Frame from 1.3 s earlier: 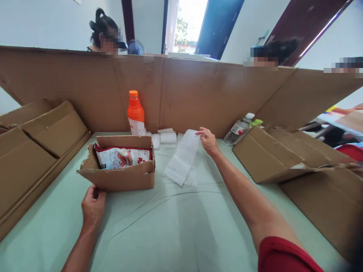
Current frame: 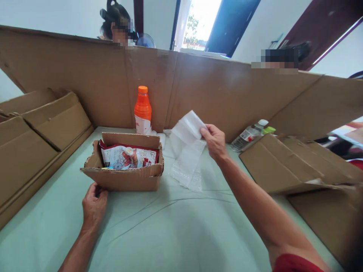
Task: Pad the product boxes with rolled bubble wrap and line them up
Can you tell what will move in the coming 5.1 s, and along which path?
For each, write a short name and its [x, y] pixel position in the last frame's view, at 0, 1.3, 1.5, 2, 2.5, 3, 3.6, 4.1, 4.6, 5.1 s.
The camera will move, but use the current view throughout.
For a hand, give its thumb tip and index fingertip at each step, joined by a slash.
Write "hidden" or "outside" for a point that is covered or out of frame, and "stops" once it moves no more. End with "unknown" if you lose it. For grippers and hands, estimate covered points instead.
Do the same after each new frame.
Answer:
cardboard box with white snack packets: [126, 164] [143, 165] [147, 165] [146, 170] stops
bubble wrap strip: [186, 132] [190, 165] [190, 165] [190, 165] [304, 266] [195, 244] [183, 254] [185, 224] [185, 221] [183, 241]
left hand: [105, 189]/[104, 181] [120, 192]/[117, 177] [122, 193]/[118, 177] [133, 223]/[135, 211] [201, 235]/[191, 187] outside/[174, 259] outside/[170, 263] outside/[180, 265] [168, 256]/[179, 250] [171, 263]/[179, 250]
right hand: [200, 128]/[197, 127] [165, 192]/[166, 175] [181, 187]/[178, 174] [198, 171]/[193, 167] unknown

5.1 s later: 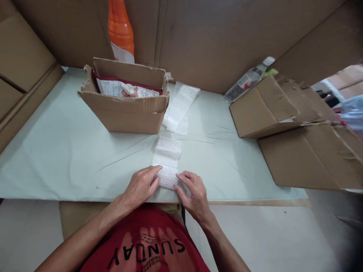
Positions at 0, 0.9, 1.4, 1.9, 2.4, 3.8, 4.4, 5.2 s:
cardboard box with white snack packets: [128, 100] [128, 100] [128, 100] [128, 100] [128, 100] [131, 98] [136, 101] [150, 138]
bubble wrap strip: [167, 164] [160, 166] [158, 171] [156, 181] [151, 171] [124, 101] [150, 146] [150, 146]
left hand: [156, 176]/[164, 169] [151, 173]/[151, 162] [146, 179]/[140, 166] [150, 184]/[152, 175] [150, 176]/[150, 163] [116, 126]/[90, 108] [112, 119]/[99, 107] [114, 158]/[108, 149]
right hand: [176, 184]/[173, 177] [165, 181]/[162, 173] [163, 179]/[161, 172] [170, 174]/[167, 162] [154, 175]/[153, 169] [134, 105]/[130, 105] [161, 121]/[164, 111] [175, 168]/[178, 156]

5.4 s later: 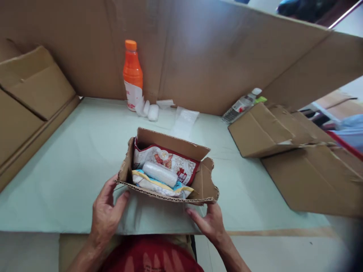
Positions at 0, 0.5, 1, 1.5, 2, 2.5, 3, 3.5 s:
cardboard box with white snack packets: [167, 171] [168, 169] [297, 202] [357, 195] [272, 164] stops
cardboard box with red snack packets: [16, 128] [16, 128] [16, 128] [16, 128] [16, 128] [16, 128] [16, 128] outside
bubble wrap strip: [184, 123] [184, 123] [184, 123] [184, 123] [184, 123] [184, 123] [168, 125] [170, 121]
bubble wrap strip: [185, 142] [185, 142] [185, 142] [185, 142] [185, 142] [185, 142] [172, 126] [172, 118]
right hand: [188, 207]/[198, 183] [191, 208]/[197, 155] [273, 228]/[287, 218] [297, 204]/[356, 220] [266, 215]/[268, 210] [199, 148]/[200, 143] [175, 129]/[176, 125] [175, 131]/[175, 130]

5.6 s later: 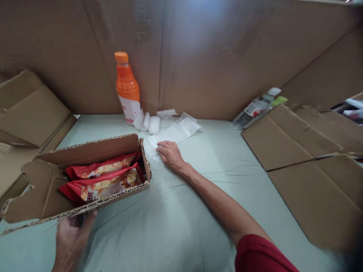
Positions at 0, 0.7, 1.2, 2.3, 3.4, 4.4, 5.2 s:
cardboard box with red snack packets: hidden [89, 179] [89, 181] [125, 186] [138, 144] stops
bubble wrap strip: [170, 136] [175, 134] [198, 180] [191, 161] [196, 176] [184, 219] [179, 222]
right hand: [161, 152]/[156, 150] [164, 146]/[157, 145] [214, 202]/[203, 201] [165, 198]/[165, 193] [200, 220]/[193, 203] outside/[197, 264] outside/[197, 262]

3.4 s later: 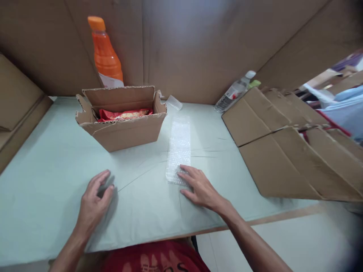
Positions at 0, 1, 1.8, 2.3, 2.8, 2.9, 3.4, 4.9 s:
bubble wrap strip: [179, 151] [168, 183] [163, 186] [163, 187] [161, 188] [161, 188] [165, 197] [170, 194]
left hand: [112, 184]/[110, 172] [156, 207]/[155, 188] [154, 213]/[156, 195] [154, 221]/[160, 202] [151, 207]/[152, 193] [153, 212]/[154, 197] [153, 204]/[153, 190] [115, 130]/[119, 112]
right hand: [182, 186]/[177, 173] [183, 221]/[178, 213] [183, 218]/[178, 212] [174, 215]/[169, 211] [173, 217]/[168, 208] [172, 212]/[167, 206] [179, 209]/[175, 201] [172, 194]/[172, 194]

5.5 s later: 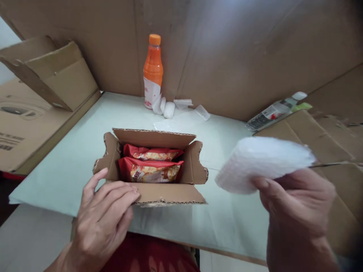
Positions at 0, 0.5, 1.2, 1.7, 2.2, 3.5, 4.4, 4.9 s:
cardboard box with red snack packets: [152, 166] [156, 165] [143, 158] [206, 174] [235, 155] [259, 143] stops
small open cardboard box: [57, 76] [57, 76] [57, 76] [57, 76] [57, 76] [57, 76] [57, 76] [87, 92]
bubble wrap strip: [261, 162] [160, 176] [164, 173] [164, 173] hidden hidden hidden hidden
left hand: [127, 197]/[140, 196] [128, 196]/[139, 195] [124, 180]/[117, 169] [184, 178]/[180, 165] [223, 146]/[215, 136] [232, 197]/[240, 190] [73, 86]/[68, 67] [66, 88]/[69, 69]
right hand: [247, 176]/[248, 162] [164, 171]/[172, 178] [178, 186]/[179, 169] [236, 217]/[236, 219] [257, 196]/[263, 188] [265, 182]/[261, 177] [177, 185]/[172, 171] [178, 185]/[174, 174]

